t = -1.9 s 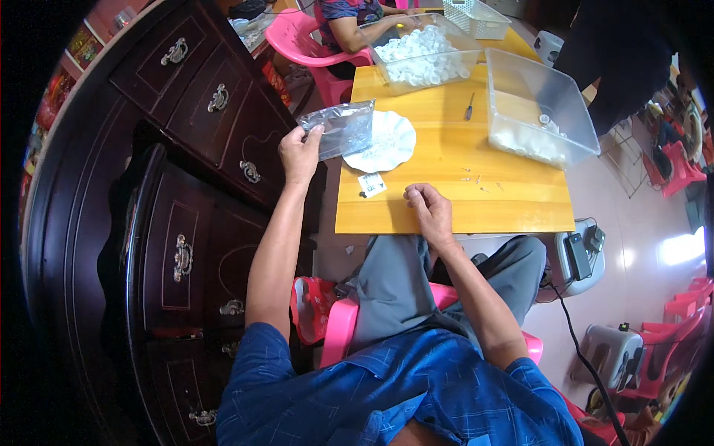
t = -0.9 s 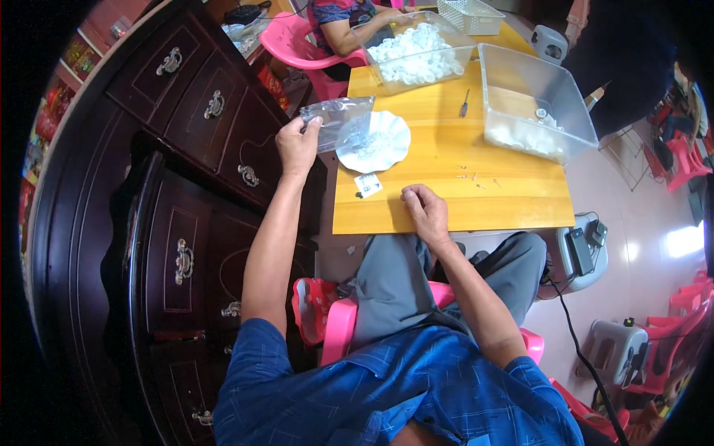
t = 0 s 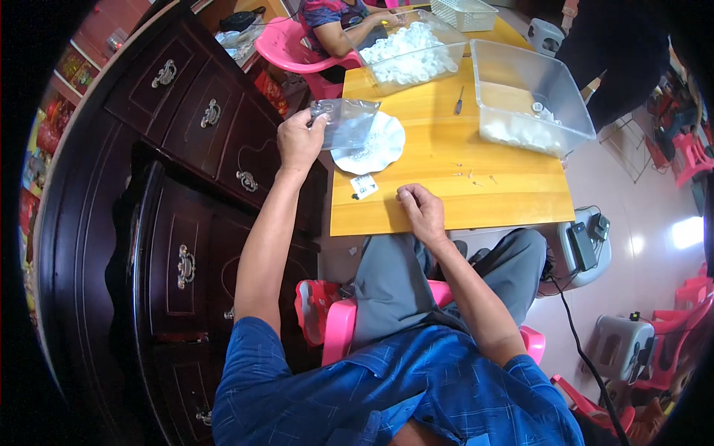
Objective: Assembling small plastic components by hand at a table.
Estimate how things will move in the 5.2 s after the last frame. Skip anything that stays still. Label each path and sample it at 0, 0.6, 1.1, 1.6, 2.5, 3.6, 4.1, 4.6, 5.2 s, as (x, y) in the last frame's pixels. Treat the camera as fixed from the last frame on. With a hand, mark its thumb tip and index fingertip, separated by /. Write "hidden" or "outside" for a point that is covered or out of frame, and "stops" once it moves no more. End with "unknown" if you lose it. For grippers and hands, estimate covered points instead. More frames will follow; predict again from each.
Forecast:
translucent gray anti-static bag: (347, 124) (345, 123) (344, 122) (334, 123) (339, 127) (333, 121) (324, 115) stops
left hand: (325, 115)/(322, 111) (323, 112)/(321, 108) (322, 111)/(320, 107) (307, 123)/(305, 122) (316, 125)/(313, 122) (310, 119)/(309, 116) (295, 117)/(297, 116) (290, 115)/(293, 111) (302, 130)/(303, 123)

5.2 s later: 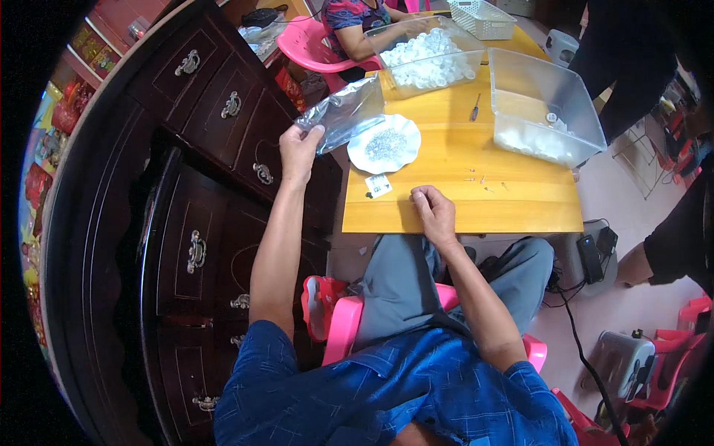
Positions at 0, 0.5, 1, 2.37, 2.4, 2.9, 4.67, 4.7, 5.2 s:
translucent gray anti-static bag: (346, 113) (348, 112) (377, 127) (360, 158) (360, 159) (357, 197) (405, 293) (406, 293) (443, 275)
left hand: (321, 127)/(323, 120) (327, 135)/(324, 124) (346, 161)/(344, 141) (331, 136)/(323, 107) (340, 146)/(333, 118) (332, 179)/(337, 174) (396, 264)/(392, 259) (399, 263)/(395, 259) (422, 255)/(420, 251)
right hand: (417, 193)/(415, 194) (417, 191)/(415, 192) (410, 140)/(407, 127) (383, 166)/(378, 153) (383, 167)/(378, 152) (395, 193)/(411, 160) (432, 268)/(428, 272) (433, 270)/(429, 272) (452, 327)/(457, 239)

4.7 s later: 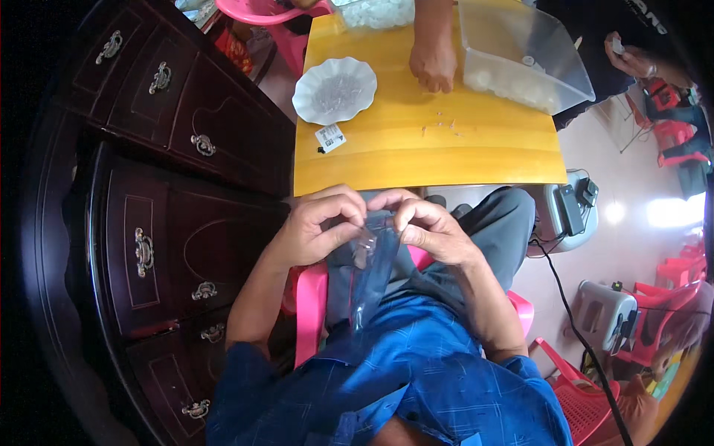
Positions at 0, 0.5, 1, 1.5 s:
translucent gray anti-static bag: (373, 265) (414, 238) (423, 259) (422, 260)
left hand: (361, 231)/(356, 226) (387, 217)/(384, 213) (416, 141)/(408, 133) (407, 134)/(401, 134)
right hand: (402, 236)/(397, 237) (432, 302)/(426, 193) (439, 258)/(433, 240) (448, 262)/(441, 244)

